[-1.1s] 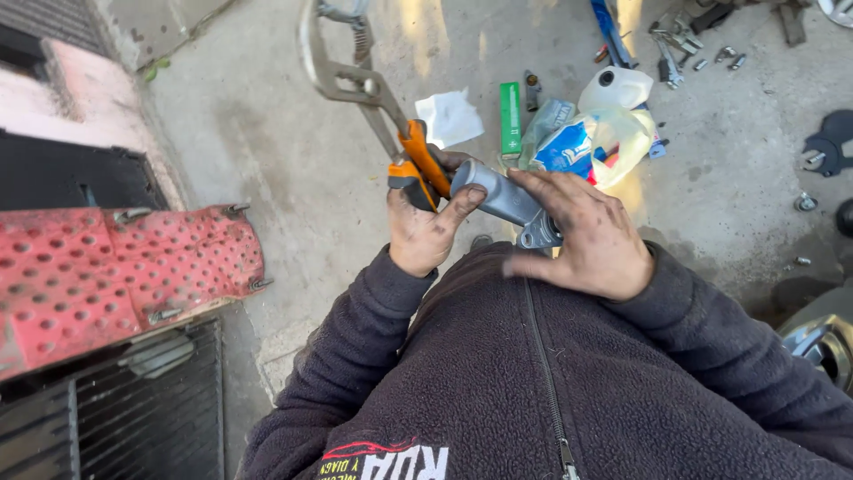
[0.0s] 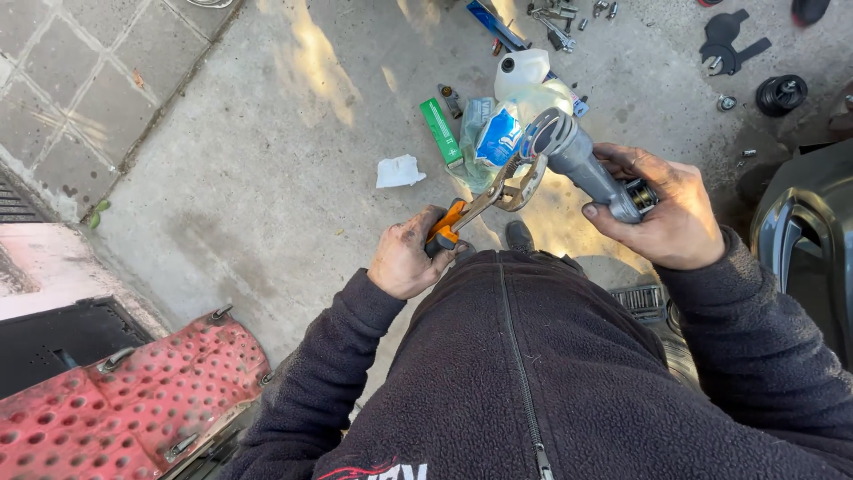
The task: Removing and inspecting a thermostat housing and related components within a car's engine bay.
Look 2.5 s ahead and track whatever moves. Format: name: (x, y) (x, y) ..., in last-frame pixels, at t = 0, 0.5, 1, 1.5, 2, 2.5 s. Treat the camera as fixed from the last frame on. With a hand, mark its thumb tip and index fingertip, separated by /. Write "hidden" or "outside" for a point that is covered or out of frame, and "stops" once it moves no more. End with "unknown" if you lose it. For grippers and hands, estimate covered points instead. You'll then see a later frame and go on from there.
orange-handled slip-joint pliers: (490, 197) (484, 211) (486, 217) (485, 215) (508, 189) (597, 161)
grey thermostat housing: (586, 167) (572, 170) (566, 171) (544, 168) (563, 128) (690, 78)
metal spring hose clamp: (546, 135) (548, 148) (565, 164) (547, 161) (567, 124) (695, 80)
left hand: (464, 250)/(446, 216) (454, 256)/(440, 229) (436, 254)/(438, 223) (462, 247)/(451, 210) (479, 246)/(466, 179) (544, 222)/(550, 142)
right hand: (588, 212)/(594, 150) (571, 200)/(585, 145) (570, 203)/(588, 139) (565, 202)/(572, 140) (588, 175)/(589, 102) (696, 120)/(741, 51)

